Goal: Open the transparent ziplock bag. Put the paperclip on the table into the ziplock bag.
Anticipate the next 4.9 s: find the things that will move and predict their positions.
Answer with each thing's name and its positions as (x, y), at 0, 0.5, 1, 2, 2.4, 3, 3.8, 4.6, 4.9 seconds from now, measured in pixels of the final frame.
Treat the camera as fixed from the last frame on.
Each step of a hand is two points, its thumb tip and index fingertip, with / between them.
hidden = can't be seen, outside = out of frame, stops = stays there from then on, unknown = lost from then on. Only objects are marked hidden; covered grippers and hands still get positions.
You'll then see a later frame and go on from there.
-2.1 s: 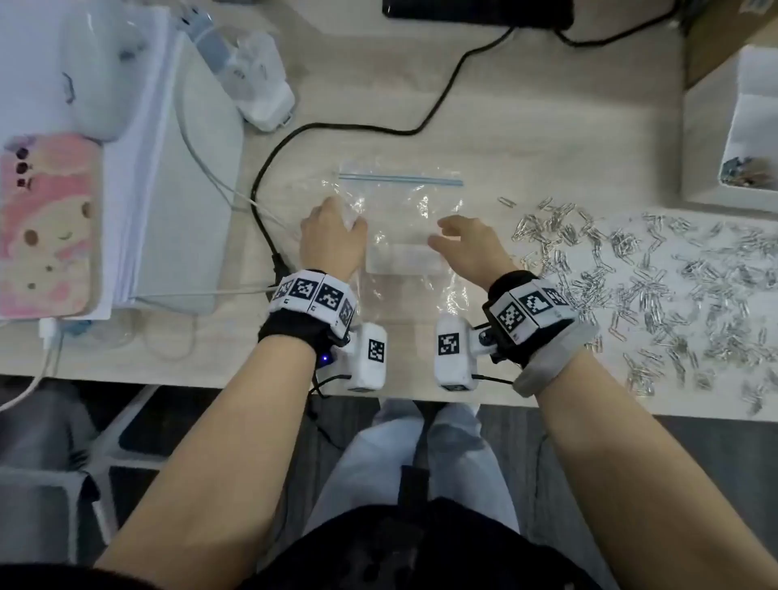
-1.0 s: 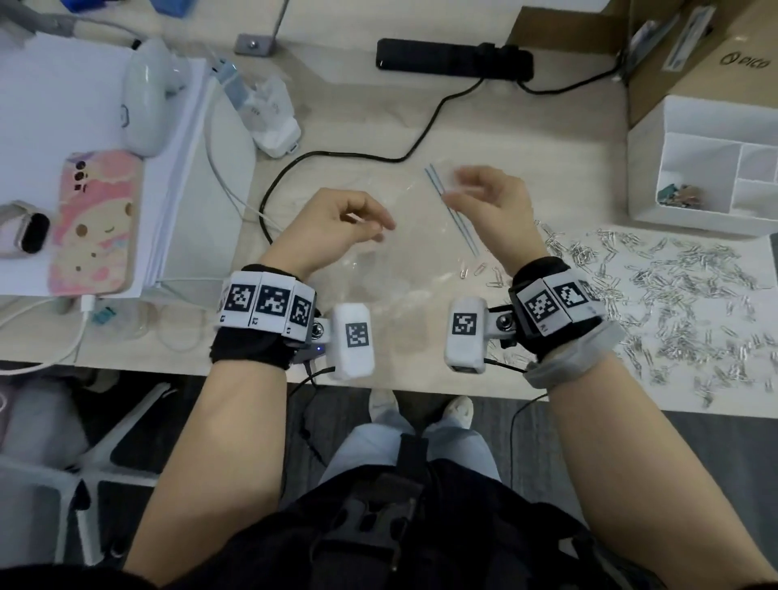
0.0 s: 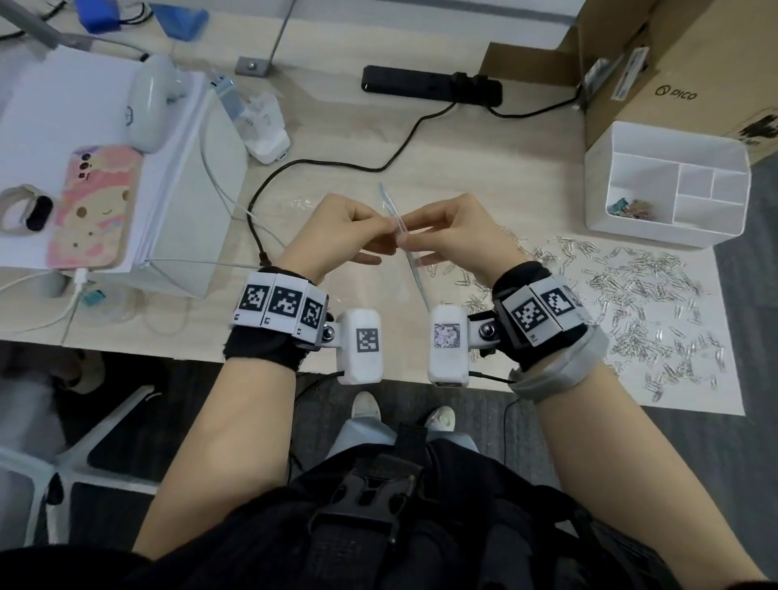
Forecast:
transparent ziplock bag: (389, 249) (393, 253) (406, 256) (423, 250) (453, 250) (521, 236) (606, 349) (639, 501) (625, 489)
left hand: (395, 222)/(399, 237) (383, 231)/(387, 242) (376, 241)/(371, 254) (371, 221)/(363, 220) (407, 223)/(401, 221) (468, 220)/(468, 204) (582, 299)/(593, 296) (629, 492)/(650, 510) (595, 475)/(612, 490)
right hand: (399, 242)/(392, 229) (407, 240)/(413, 246) (450, 237)/(444, 245) (482, 266)/(484, 261) (514, 255)/(510, 247) (580, 241)/(582, 245) (552, 408)/(636, 368) (613, 481)/(687, 478) (589, 481)/(681, 475)

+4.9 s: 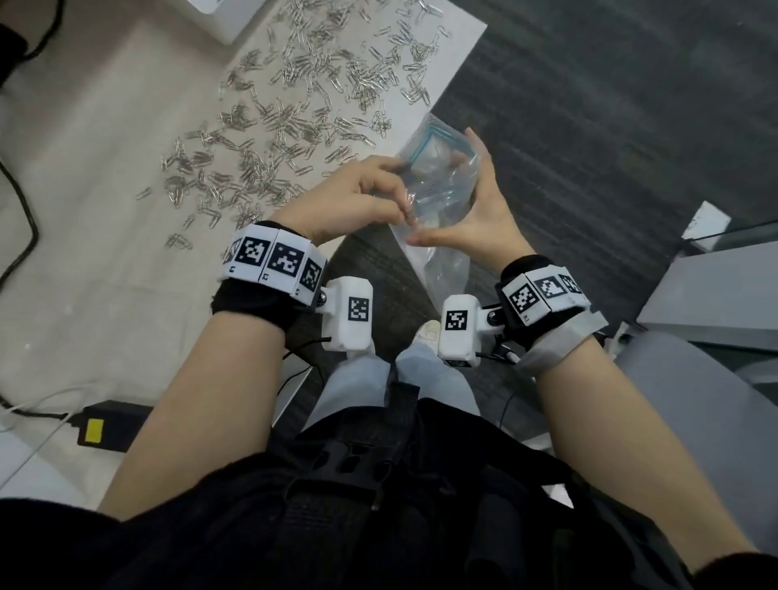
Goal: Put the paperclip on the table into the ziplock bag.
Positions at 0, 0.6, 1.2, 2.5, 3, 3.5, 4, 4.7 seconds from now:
transparent ziplock bag: (436, 201) (398, 225) (382, 265) (361, 275) (359, 275) stops
bunch of silver paperclips: hidden hidden (237, 232) (273, 243) (297, 250) (327, 263) (323, 257) hidden
left hand: (403, 225)/(413, 220) (366, 251)/(376, 245) (226, 213)/(191, 189) (282, 273)/(253, 200) (307, 269)/(303, 237) (329, 274)/(337, 253) (321, 274)/(322, 240) (296, 293)/(292, 264)
right hand: (405, 234)/(462, 136) (368, 260)/(426, 186) (363, 279)/(413, 239) (341, 291)/(377, 247) (338, 290)/(374, 247) (332, 289)/(368, 250) stops

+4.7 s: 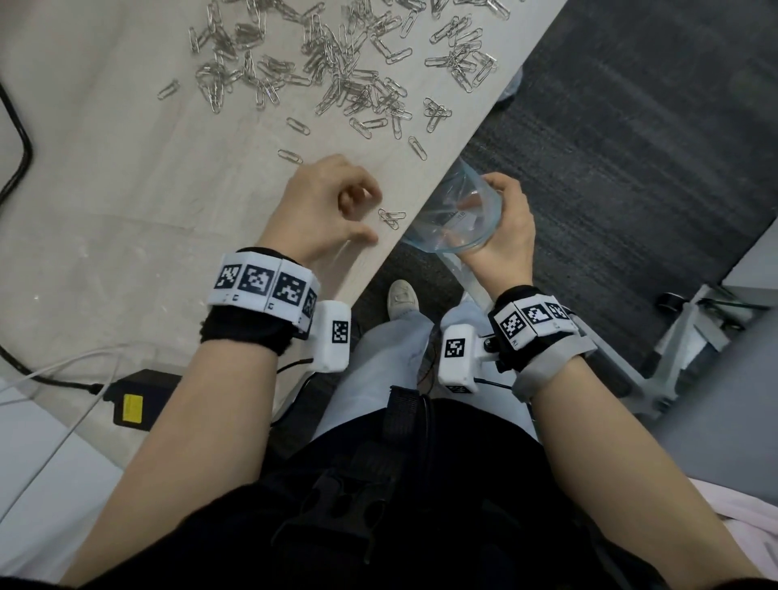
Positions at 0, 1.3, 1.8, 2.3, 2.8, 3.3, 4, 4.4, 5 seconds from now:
transparent ziplock bag: (457, 217) (455, 212) (456, 210) (455, 215) (455, 215) (455, 217) (452, 217) (454, 217) (472, 193)
bunch of silver paperclips: hidden (320, 124) (326, 124) (323, 156) (379, 169) (438, 201) hidden hidden hidden
left hand: (384, 240)/(378, 199) (317, 131)/(304, 91) (323, 87)/(288, 32) (324, 175)/(312, 115) (371, 193)/(384, 150) (425, 209)/(441, 179) (382, 187)/(388, 172) (406, 179)/(423, 150) (311, 49)/outside
right hand: (430, 228)/(471, 189) (428, 214)/(472, 174) (431, 215)/(472, 176) (427, 217)/(471, 179) (430, 220)/(472, 184) (429, 224)/(468, 189) (430, 221)/(465, 191) (434, 223)/(467, 192) (449, 195)/(491, 159)

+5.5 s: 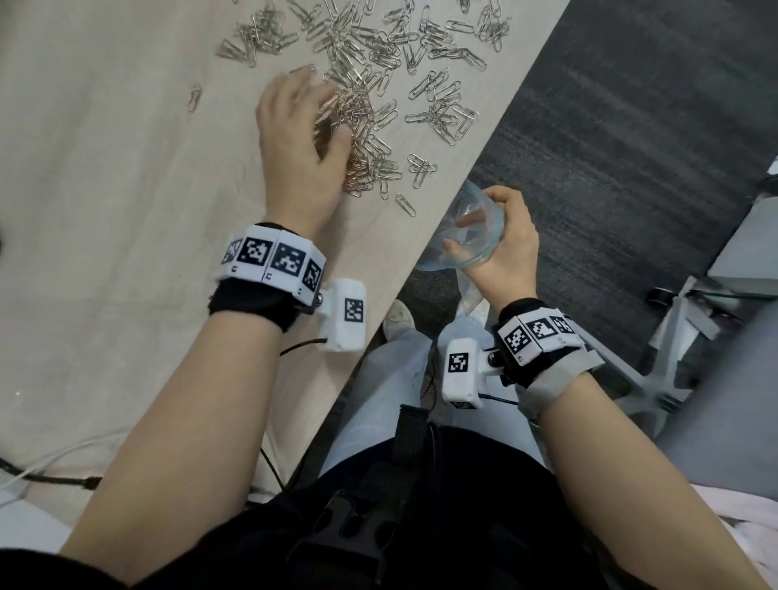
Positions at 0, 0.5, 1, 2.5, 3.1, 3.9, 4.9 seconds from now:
bunch of silver paperclips: (355, 146) (350, 146) (374, 169) (434, 227) (397, 226) (434, 231) hidden
left hand: (345, 122)/(332, 85) (326, 103)/(287, 50) (410, 212)/(380, 122) (450, 239)/(459, 214) (401, 259)/(378, 186) (442, 252)/(446, 207) (426, 208)/(433, 197)
right hand: (434, 234)/(478, 194) (437, 237)/(479, 196) (437, 248)/(480, 209) (444, 249)/(488, 207) (437, 247)/(486, 210) (436, 250)/(483, 212) (437, 252)/(478, 215)

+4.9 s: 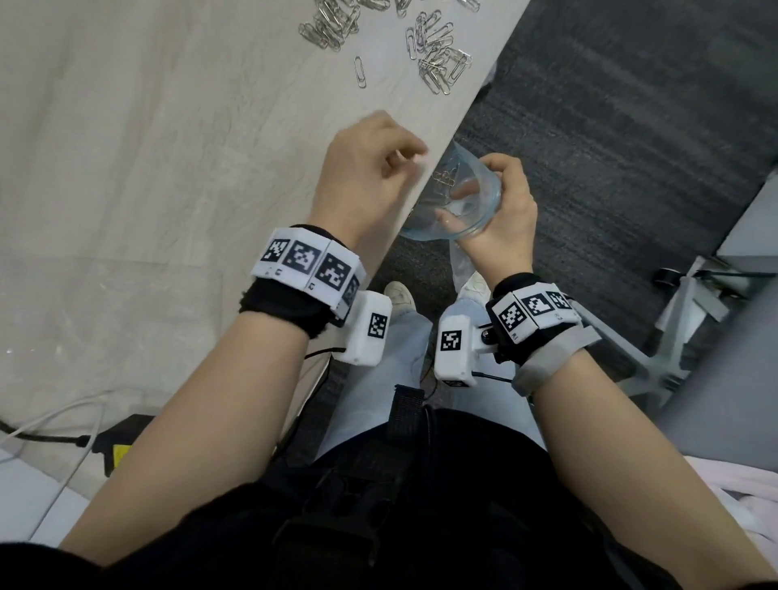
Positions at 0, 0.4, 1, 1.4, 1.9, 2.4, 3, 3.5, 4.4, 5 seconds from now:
transparent ziplock bag: (455, 201) (463, 195) (492, 141) (517, 95) (527, 71) (523, 76) (523, 97) (518, 95) (518, 104) (514, 110)
bunch of silver paperclips: (337, 17) (337, 17) outside outside (379, 23) (396, 30) (366, 27) (395, 45) (448, 70) (466, 96)
left hand: (416, 157)/(424, 145) (388, 134)/(356, 58) (354, 45)/outside (371, 1)/outside outside outside (493, 8)/outside (430, 49)/outside (472, 123)/(476, 10) (495, 115)/(494, 85)
right hand: (429, 208)/(472, 168) (439, 202)/(485, 164) (461, 142)/(511, 101) (487, 106)/(532, 52) (499, 84)/(543, 15) (491, 86)/(540, 27) (500, 103)/(542, 63) (485, 98)/(535, 55) (482, 109)/(534, 61) (477, 113)/(530, 61)

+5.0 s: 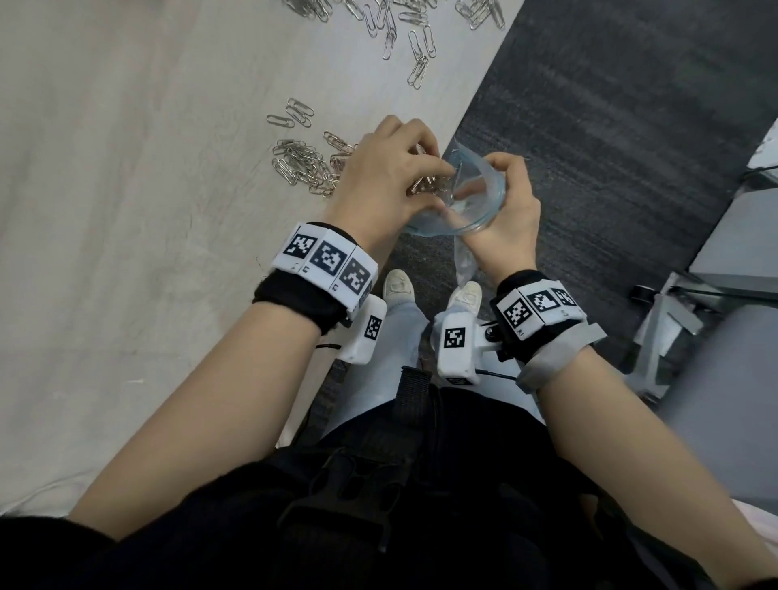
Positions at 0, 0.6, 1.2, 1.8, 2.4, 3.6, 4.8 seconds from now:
bunch of silver paperclips: (419, 180) (387, 180) (424, 185) (358, 186) (390, 180) (388, 200) (418, 190)
left hand: (443, 207)/(442, 177) (396, 225)/(399, 138) (433, 203)/(441, 173) (338, 224)/(303, 114) (394, 224)/(385, 140) (293, 152)/(292, 130) (410, 232)/(415, 138)

